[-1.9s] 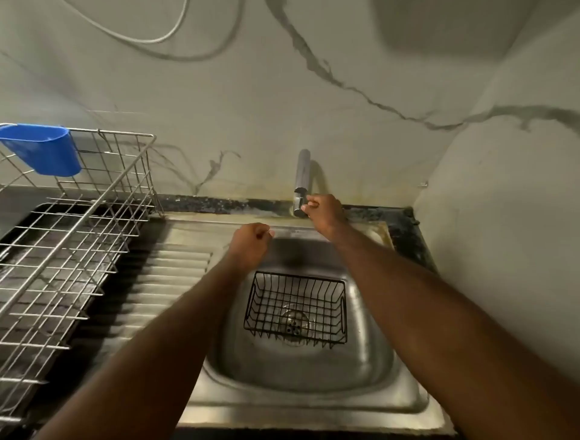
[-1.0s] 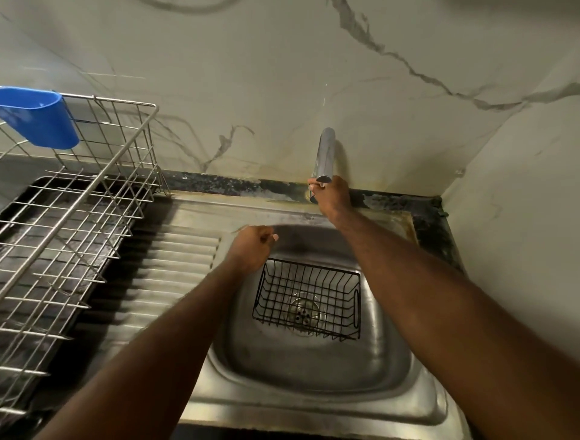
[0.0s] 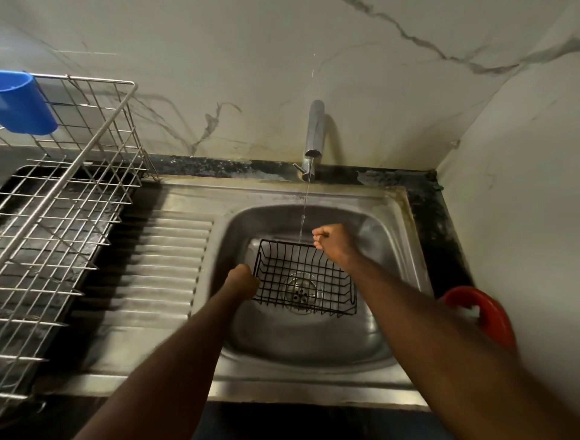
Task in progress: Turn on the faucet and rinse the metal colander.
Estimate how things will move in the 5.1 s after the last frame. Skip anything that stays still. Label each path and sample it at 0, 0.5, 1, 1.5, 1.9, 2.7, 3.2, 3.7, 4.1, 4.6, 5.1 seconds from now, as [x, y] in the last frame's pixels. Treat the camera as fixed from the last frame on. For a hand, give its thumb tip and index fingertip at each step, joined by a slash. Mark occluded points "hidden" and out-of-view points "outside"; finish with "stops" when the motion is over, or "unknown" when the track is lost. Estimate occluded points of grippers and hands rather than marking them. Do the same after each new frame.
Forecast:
black wire basket colander: [304, 278] [309, 275] [312, 265] [313, 261] [311, 261] [310, 257] [303, 256] [296, 254] [292, 250] [302, 244] [309, 242]
left hand: [253, 280]/[247, 277] [256, 275]/[256, 282] [268, 246]/[260, 258] [273, 239]/[268, 248] [277, 233]/[274, 239] [283, 226]/[256, 213] [271, 233]/[257, 206] [272, 234]/[252, 201] [285, 242]/[249, 205] [296, 241]/[268, 203] [301, 241]/[277, 200]
right hand: [320, 238]/[315, 235] [312, 168]/[315, 166] [296, 172]/[301, 172] [302, 172]/[301, 170] [316, 218]/[321, 207] [329, 205]/[328, 205] [333, 202]/[334, 208] [326, 205]/[310, 182] [322, 209]/[300, 184] [309, 191]/[292, 182] [329, 179]/[311, 184]

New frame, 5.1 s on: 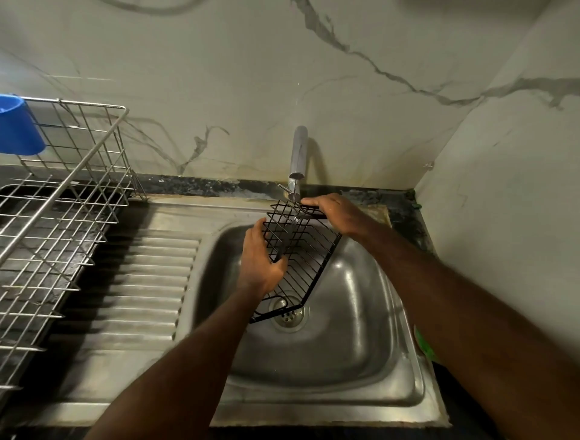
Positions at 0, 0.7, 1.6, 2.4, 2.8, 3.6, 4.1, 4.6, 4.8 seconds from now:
black wire basket colander: [295, 259] [293, 259] [290, 262] [274, 262] [276, 256] [284, 253] [290, 253] [283, 242] [285, 242]
left hand: [287, 258]/[263, 218] [293, 244]/[271, 216] [291, 238]/[270, 211] [264, 261]/[245, 241] [277, 253]/[255, 234] [283, 246]/[259, 227] [259, 243]/[233, 201] [242, 233]/[238, 221] [244, 233]/[236, 218]
right hand: [313, 198]/[296, 203] [305, 206]/[298, 192] [310, 203]/[296, 192] [309, 204]/[292, 187] [325, 215]/[299, 185] [313, 223]/[283, 207] [323, 213]/[304, 206] [323, 210]/[304, 194] [304, 217]/[281, 194]

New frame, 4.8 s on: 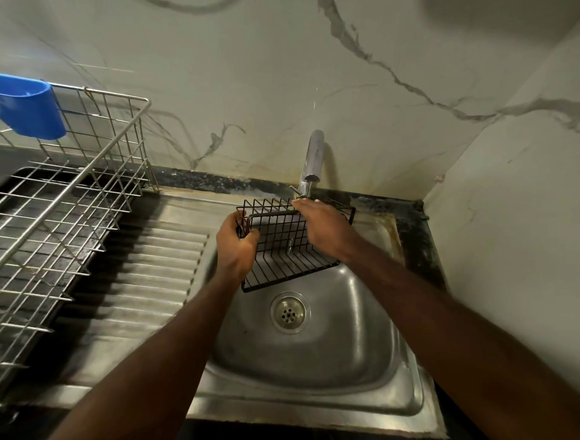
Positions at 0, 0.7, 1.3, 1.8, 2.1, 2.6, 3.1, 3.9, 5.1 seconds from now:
black wire basket colander: [294, 242] [302, 244] [303, 252] [307, 255] [307, 252] [309, 254] [300, 251] [293, 252] [302, 254]
left hand: [255, 230]/[248, 215] [277, 222]/[269, 208] [281, 226]/[274, 211] [288, 221]/[285, 217] [290, 220]/[290, 215] [300, 218]/[300, 216] [266, 241]/[248, 212] [253, 219]/[251, 214] [288, 210]/[277, 202]
right hand: [315, 219]/[294, 195] [322, 231]/[308, 204] [307, 193]/[299, 197] [321, 218]/[302, 200] [321, 218]/[305, 194] [318, 208]/[314, 208] [319, 207]/[317, 213] [322, 206]/[307, 180] [310, 201]/[297, 188]

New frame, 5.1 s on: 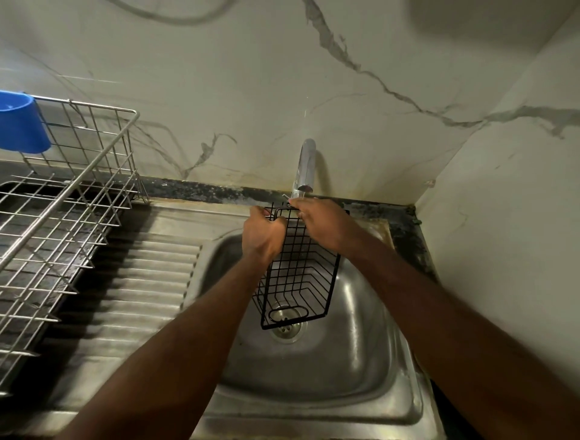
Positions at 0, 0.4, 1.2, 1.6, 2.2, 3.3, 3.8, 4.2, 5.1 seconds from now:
black wire basket colander: [297, 264] [290, 264] [291, 262] [285, 268] [290, 258] [293, 253] [312, 245] [319, 245] [323, 262]
left hand: [282, 220]/[270, 212] [289, 242]/[272, 207] [271, 262]/[266, 244] [279, 257]/[271, 244] [278, 246]/[268, 232] [252, 257]/[250, 236] [269, 228]/[270, 221] [278, 226]/[277, 218] [285, 226]/[284, 219]
right hand: [303, 211]/[290, 198] [318, 216]/[304, 205] [321, 212]/[308, 189] [322, 229]/[300, 204] [300, 235]/[279, 215] [327, 218]/[311, 205] [348, 215]/[338, 207] [353, 217]/[346, 211] [362, 244]/[360, 240]

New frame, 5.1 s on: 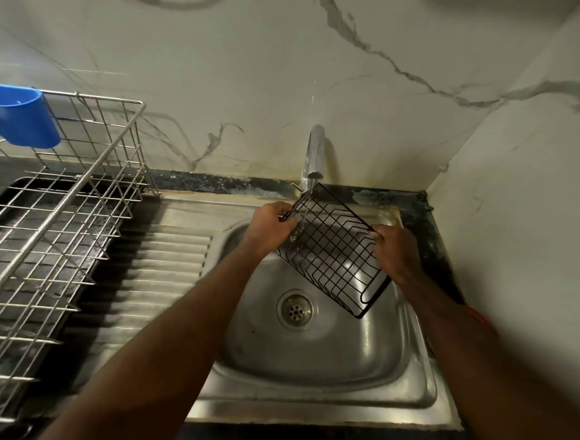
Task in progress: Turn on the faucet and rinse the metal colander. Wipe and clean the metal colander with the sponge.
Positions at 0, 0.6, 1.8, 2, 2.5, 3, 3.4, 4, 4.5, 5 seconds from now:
black wire basket colander: [333, 250] [317, 276] [306, 296] [305, 299] [305, 302] stops
pale green sponge: hidden hidden hidden hidden hidden [455, 339] [455, 339] [451, 335] [416, 301] [326, 301]
left hand: [295, 215]/[293, 208] [268, 263]/[261, 278] [259, 290]/[258, 295] [257, 294]/[256, 300] [256, 302]/[254, 303] [331, 287]/[330, 283] [394, 311]/[396, 303] [406, 324]/[407, 316] [337, 306]/[342, 306] [258, 311]/[254, 307]
right hand: [373, 231]/[370, 228] [338, 247]/[335, 248] [319, 268]/[320, 271] [317, 268]/[318, 271] [325, 274]/[319, 275] [343, 300]/[342, 287] [485, 326]/[479, 323] [448, 333]/[460, 324] [411, 301]/[417, 287] [323, 306]/[326, 294]

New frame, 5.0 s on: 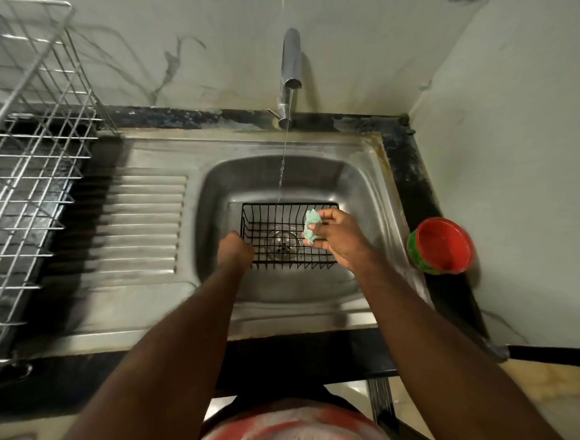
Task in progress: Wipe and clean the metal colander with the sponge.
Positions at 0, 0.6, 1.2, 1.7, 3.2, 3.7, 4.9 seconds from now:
black wire basket colander: [290, 236] [296, 235] [310, 217] [320, 227] [350, 208] [365, 205] [372, 190]
pale green sponge: [312, 226] [300, 229] [306, 210] [329, 165] [288, 174] [275, 177] [270, 191]
left hand: [245, 246]/[241, 243] [248, 236]/[251, 243] [266, 215]/[257, 218] [296, 210]/[265, 183] [281, 217]/[257, 173] [281, 229]/[286, 188] [282, 216]/[290, 180]
right hand: [309, 230]/[312, 220] [297, 231]/[300, 220] [304, 197]/[301, 193] [320, 163]/[318, 139] [290, 167]/[292, 156] [275, 172]/[276, 164] [271, 182]/[264, 164]

